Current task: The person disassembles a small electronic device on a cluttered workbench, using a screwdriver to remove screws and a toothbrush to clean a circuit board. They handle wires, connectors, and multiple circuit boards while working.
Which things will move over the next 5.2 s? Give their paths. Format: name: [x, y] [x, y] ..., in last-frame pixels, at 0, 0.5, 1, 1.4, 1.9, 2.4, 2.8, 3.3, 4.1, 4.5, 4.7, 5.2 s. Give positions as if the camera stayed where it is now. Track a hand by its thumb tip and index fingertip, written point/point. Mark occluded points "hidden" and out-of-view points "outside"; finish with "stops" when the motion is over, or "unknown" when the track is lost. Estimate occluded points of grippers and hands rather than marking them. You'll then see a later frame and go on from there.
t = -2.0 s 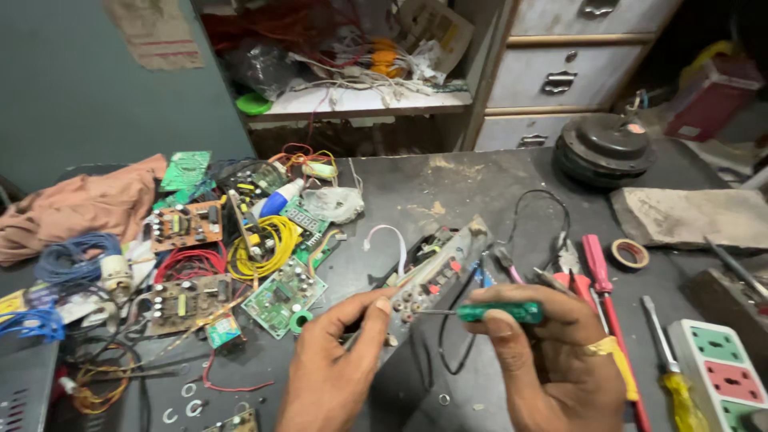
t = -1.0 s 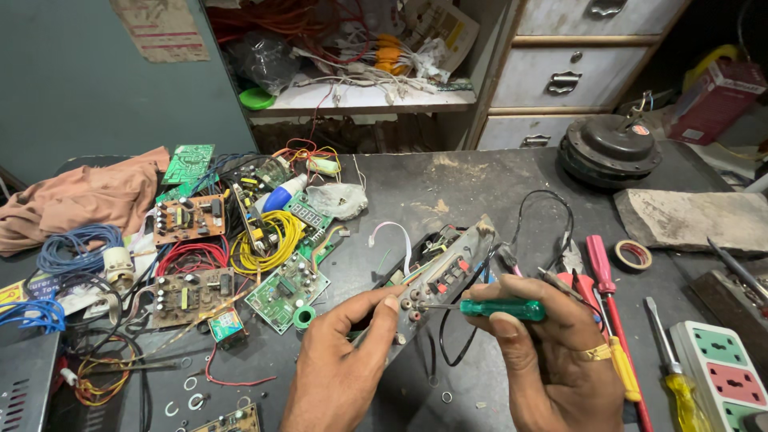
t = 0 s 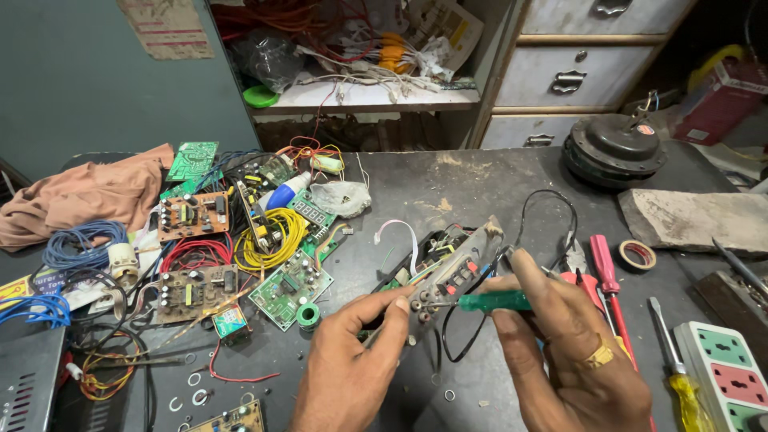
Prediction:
green-handled screwdriver: [479, 302] [478, 307] [479, 301] [481, 305] [481, 316] [508, 340] [525, 354] hidden hidden [507, 371] [500, 365] [490, 372]
open set-top box chassis: [439, 276] [438, 277] [439, 277] [440, 276] [440, 275] [439, 280] [432, 287] [433, 289] [431, 291] [431, 298] [432, 306] [425, 314]
green circuit board with connectors: hidden hidden hidden hidden hidden hidden hidden hidden hidden hidden [446, 360] [431, 359]
left hand: [402, 308]/[406, 293] [402, 303]/[407, 288] [399, 306]/[407, 285] [398, 305]/[404, 283] [398, 307]/[404, 286] [406, 306]/[414, 286] [421, 315]/[426, 292] [431, 320]/[433, 294] [431, 326]/[434, 294] [447, 346]/[446, 315] [436, 342]/[434, 313] [421, 363]/[414, 322]
right hand: [502, 321]/[519, 258] [500, 322]/[512, 276] [516, 318]/[523, 269] [503, 319]/[519, 285] [493, 312]/[500, 285] [553, 304]/[543, 270] [513, 309]/[483, 279] [462, 343]/[458, 316] [519, 296]/[508, 285] [483, 324]/[474, 343] [489, 317]/[473, 342] [476, 335]/[464, 356]

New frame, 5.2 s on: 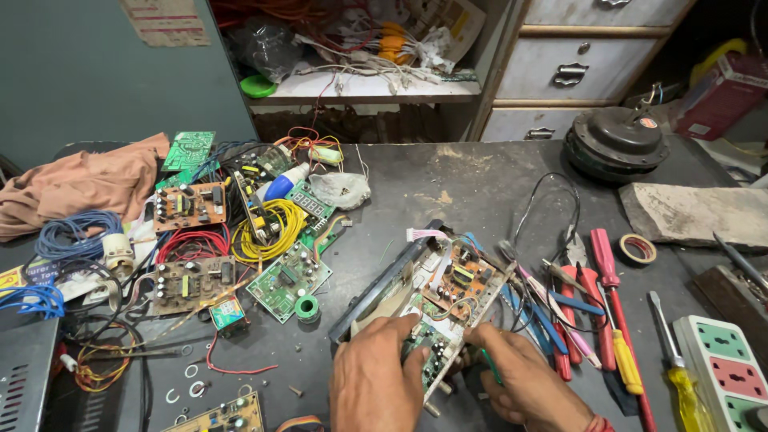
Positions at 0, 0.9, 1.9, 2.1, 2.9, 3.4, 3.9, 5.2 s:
green-handled screwdriver: [491, 364] [485, 364] [529, 283] [520, 286] [510, 290] [508, 291] [508, 286] [510, 280]
open set-top box chassis: [426, 306] [426, 308] [430, 268] stops
left hand: [423, 354]/[416, 313] [409, 341]/[413, 313] [419, 307]/[418, 307] [420, 309]/[417, 315] stops
right hand: [478, 327]/[465, 348] [476, 328]/[461, 347] [552, 277]/[566, 254] [537, 290]/[567, 265] [526, 293]/[552, 270] [523, 296]/[550, 271] [531, 296]/[551, 229] [538, 293]/[548, 240]

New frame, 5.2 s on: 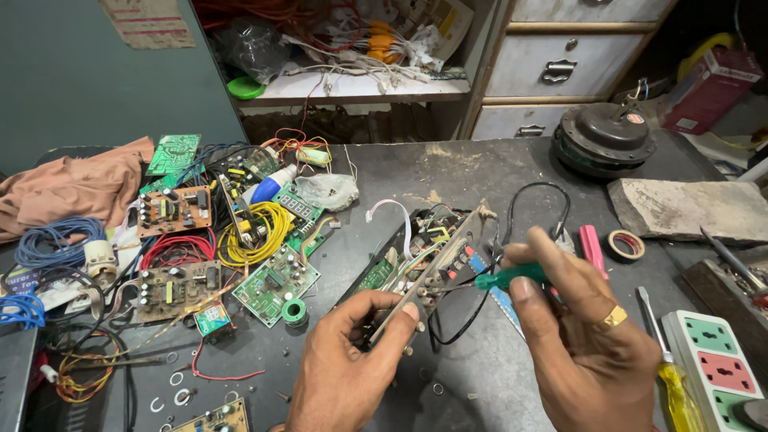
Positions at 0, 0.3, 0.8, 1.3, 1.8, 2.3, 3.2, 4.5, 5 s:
open set-top box chassis: [419, 270] [419, 271] [419, 272] [419, 272] [419, 273] [418, 273] [417, 282] [414, 289] [416, 291]
left hand: [411, 311]/[410, 318] [411, 313]/[411, 311] [413, 314]/[412, 320] [412, 314]/[411, 316] [415, 309]/[411, 317] [414, 310]/[411, 315] [420, 325]/[415, 313] [424, 348]/[411, 321] [428, 349]/[418, 323]
right hand: [522, 294]/[531, 239] [517, 292]/[534, 237] [514, 296]/[526, 242] [522, 290]/[544, 258] [518, 291]/[538, 264] [517, 293]/[535, 263] [457, 337]/[451, 308] [457, 347]/[454, 327] [452, 350]/[456, 330]

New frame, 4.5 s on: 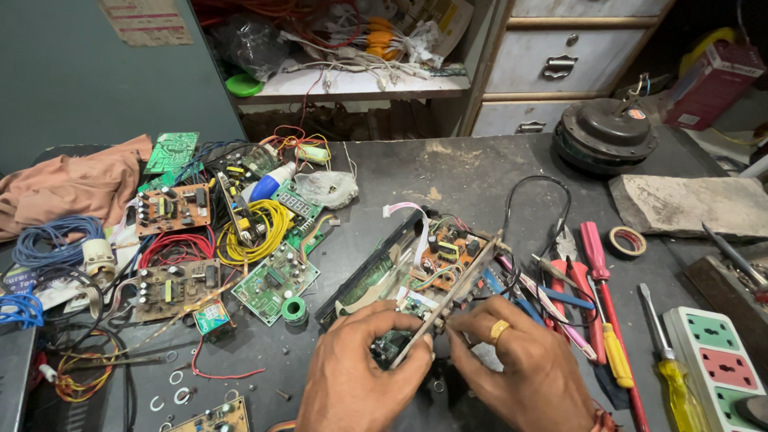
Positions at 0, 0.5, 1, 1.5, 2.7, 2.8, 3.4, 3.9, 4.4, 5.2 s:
green-handled screwdriver: hidden hidden hidden hidden [483, 343] [484, 343] [482, 343] [498, 336] [488, 333] [506, 364]
open set-top box chassis: [414, 286] [415, 288] [417, 289] [416, 291] [414, 295] [414, 296] [417, 301] [421, 272] [413, 264] [411, 266]
green circuit board with connectors: [398, 336] [404, 339] [404, 342] [406, 340] [414, 337] [411, 332] [362, 298] [392, 311] [405, 324] [427, 396]
left hand: [424, 345]/[411, 318] [428, 346]/[418, 320] [430, 350]/[419, 323] [426, 354]/[415, 327] [391, 335]/[393, 307] [387, 330]/[387, 300] [335, 291]/[333, 260] [365, 302]/[369, 272] [389, 315]/[392, 294] [357, 303]/[367, 290]
right hand: [457, 344]/[454, 324] [452, 347]/[456, 327] [450, 347]/[458, 326] [466, 376]/[465, 354] [445, 357]/[449, 317] [444, 357]/[448, 319] [445, 361]/[450, 322] [450, 342]/[460, 292] [445, 333]/[451, 277] [457, 385]/[443, 383]

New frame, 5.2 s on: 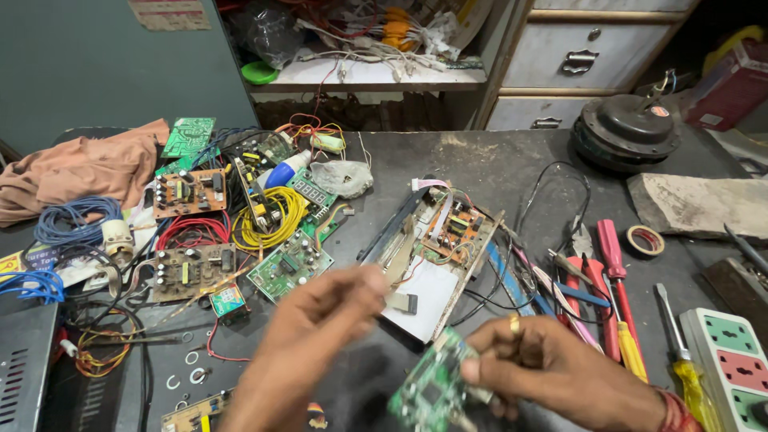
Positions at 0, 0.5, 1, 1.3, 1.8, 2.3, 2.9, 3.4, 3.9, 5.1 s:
green-handled screwdriver: [525, 357] [536, 377] stops
open set-top box chassis: [430, 262] [430, 262] [436, 253] [434, 242] stops
green circuit board with connectors: [439, 386] [444, 311] [410, 299] [410, 294] [418, 320] [420, 327] [411, 319] [417, 318] [418, 318] [433, 307]
pink toothbrush: [557, 295] [557, 295] [557, 295] [557, 295] [557, 295] [550, 288] [519, 324] [492, 343] [482, 316] [503, 372]
left hand: [373, 291]/[382, 279] [403, 311]/[412, 316] [375, 294]/[387, 293] [372, 288]/[384, 293] [391, 311]/[394, 303] [394, 313]/[396, 313] [383, 298]/[390, 290] [388, 299]/[389, 288] [391, 294]/[397, 290] [396, 295]/[407, 278]
right hand: [471, 377]/[455, 375] [487, 312]/[474, 322] [456, 350]/[445, 314] [456, 338]/[461, 278] [544, 322]/[567, 307] [550, 316]/[558, 296] [550, 349]/[557, 346] [509, 347]/[509, 344] [498, 344]/[501, 343] [494, 338]/[485, 312]

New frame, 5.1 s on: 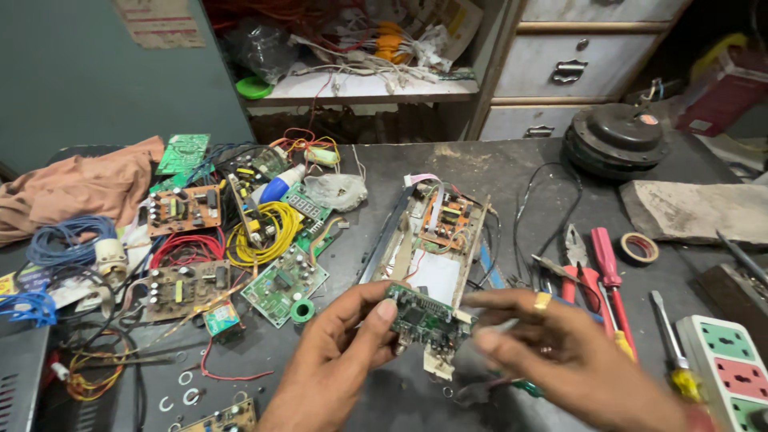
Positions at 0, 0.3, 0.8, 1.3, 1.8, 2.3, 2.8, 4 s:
green circuit board with connectors: [426, 319] [433, 322] [415, 341] [396, 355] [404, 361] [404, 364] [407, 365] [390, 345]
pink toothbrush: [498, 384] [498, 384] [498, 381] [550, 329] [498, 347] [510, 336] [505, 337] [477, 401]
left hand: [388, 308]/[400, 289] [394, 319]/[405, 292] [388, 308]/[401, 293] [384, 306]/[400, 299] [395, 308]/[399, 302] [397, 314]/[403, 303] [399, 312]/[405, 301] [369, 295]/[369, 285]
right hand: [488, 349]/[479, 322] [479, 342]/[468, 323] [493, 369]/[485, 353] [538, 349]/[539, 337] [484, 367]/[466, 338] [498, 352]/[479, 334] [492, 358]/[474, 329] [473, 416]/[464, 408]

